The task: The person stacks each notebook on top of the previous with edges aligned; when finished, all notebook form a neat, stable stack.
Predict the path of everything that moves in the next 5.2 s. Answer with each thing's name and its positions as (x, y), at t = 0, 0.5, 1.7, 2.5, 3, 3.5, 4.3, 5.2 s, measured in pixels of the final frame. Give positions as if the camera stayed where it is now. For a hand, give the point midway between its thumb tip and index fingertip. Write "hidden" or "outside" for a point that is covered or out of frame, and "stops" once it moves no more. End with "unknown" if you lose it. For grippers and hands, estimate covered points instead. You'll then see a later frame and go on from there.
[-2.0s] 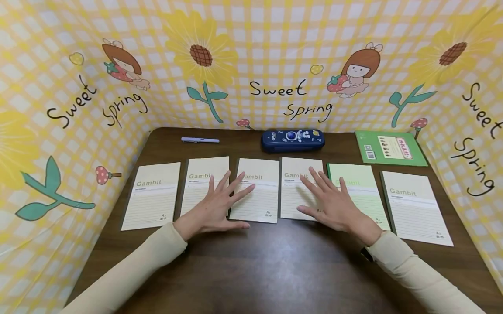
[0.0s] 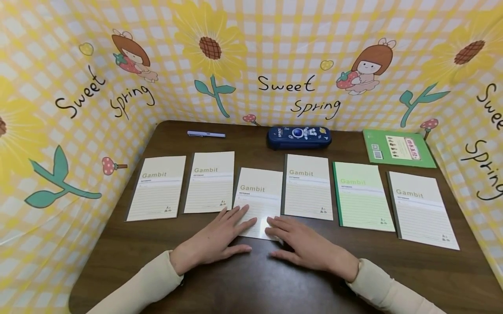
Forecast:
cream Gambit notebook: (258, 202) (257, 202) (255, 204) (256, 206) (258, 200) (267, 187) (300, 183) (311, 183)
left hand: (246, 231) (224, 215) (217, 211) (221, 219) (220, 215) (227, 204) (263, 199) (277, 199)
right hand: (260, 239) (278, 218) (272, 226) (270, 224) (273, 219) (283, 207) (314, 199) (323, 197)

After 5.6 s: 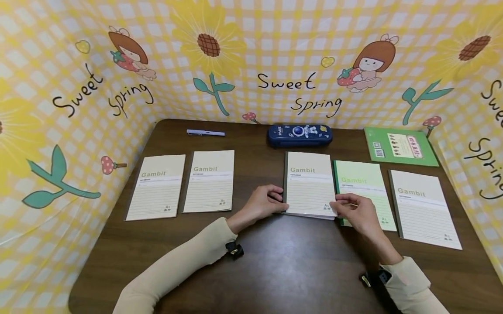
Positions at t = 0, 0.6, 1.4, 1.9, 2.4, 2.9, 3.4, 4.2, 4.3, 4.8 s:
light green Gambit notebook: (364, 194) (364, 194) (364, 194) (364, 193) (364, 201) (364, 214) (364, 215) (365, 215) (365, 217) (369, 219)
left hand: (278, 198) (279, 195) (331, 225) (340, 238) (339, 248) (338, 263) (336, 239) (324, 226) (325, 227) (334, 233)
right hand: (323, 199) (326, 198) (356, 204) (358, 211) (357, 223) (357, 235) (377, 231) (382, 237) stops

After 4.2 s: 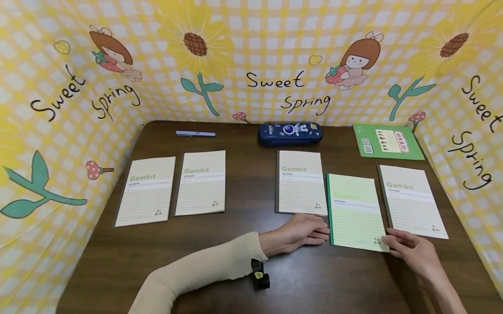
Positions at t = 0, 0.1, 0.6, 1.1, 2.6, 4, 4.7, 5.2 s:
light green Gambit notebook: (356, 211) (357, 213) (360, 214) (360, 208) (304, 180) stops
left hand: (316, 224) (318, 224) (326, 230) (324, 224) (270, 198) (289, 189) (359, 222) (385, 214)
right hand: (373, 231) (373, 233) (374, 234) (377, 226) (316, 194) (333, 202) (393, 205) (430, 218)

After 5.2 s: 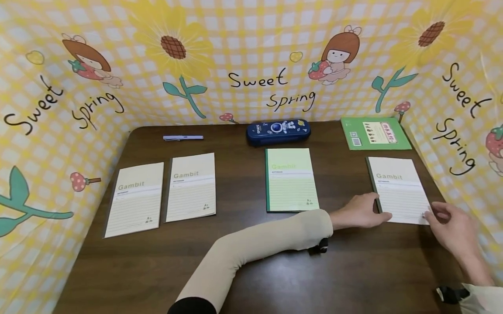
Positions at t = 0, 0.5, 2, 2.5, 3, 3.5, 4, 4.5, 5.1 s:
cream Gambit notebook: (399, 189) (401, 189) (403, 190) (396, 188) (380, 182) (353, 175) (319, 173) (298, 176) (291, 178)
left hand: (375, 206) (378, 214) (368, 207) (360, 201) (342, 198) (316, 194) (286, 192) (266, 196) (259, 200)
right hand: (419, 207) (429, 213) unknown

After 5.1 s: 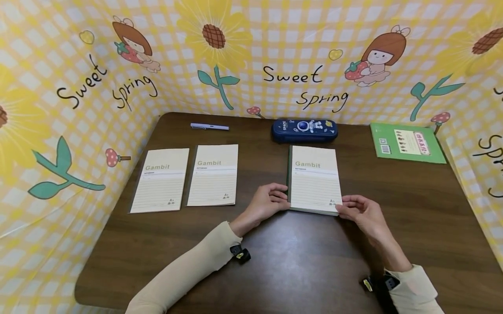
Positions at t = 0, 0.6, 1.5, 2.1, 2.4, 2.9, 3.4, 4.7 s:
cream Gambit notebook: (213, 174) (213, 174) (213, 174) (213, 174) (213, 174) (214, 174) (216, 174) (235, 179)
left hand: (281, 196) (279, 189) (216, 183) (189, 187) (187, 189) (186, 191) (183, 193) (203, 199)
right hand: (328, 202) (330, 200) (273, 206) (244, 206) (236, 203) (230, 198) (230, 197) (249, 198)

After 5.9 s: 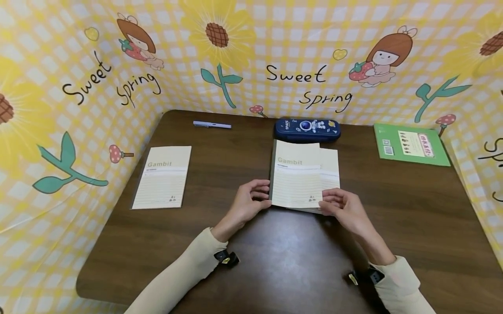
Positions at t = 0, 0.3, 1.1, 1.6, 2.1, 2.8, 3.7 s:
cream Gambit notebook: (296, 175) (309, 177) (319, 179) stops
left hand: (263, 192) (275, 192) (284, 194) (283, 195) (282, 195) (269, 189) (193, 182)
right hand: (310, 198) (323, 200) (334, 202) (333, 205) (332, 205) (320, 192) (251, 205)

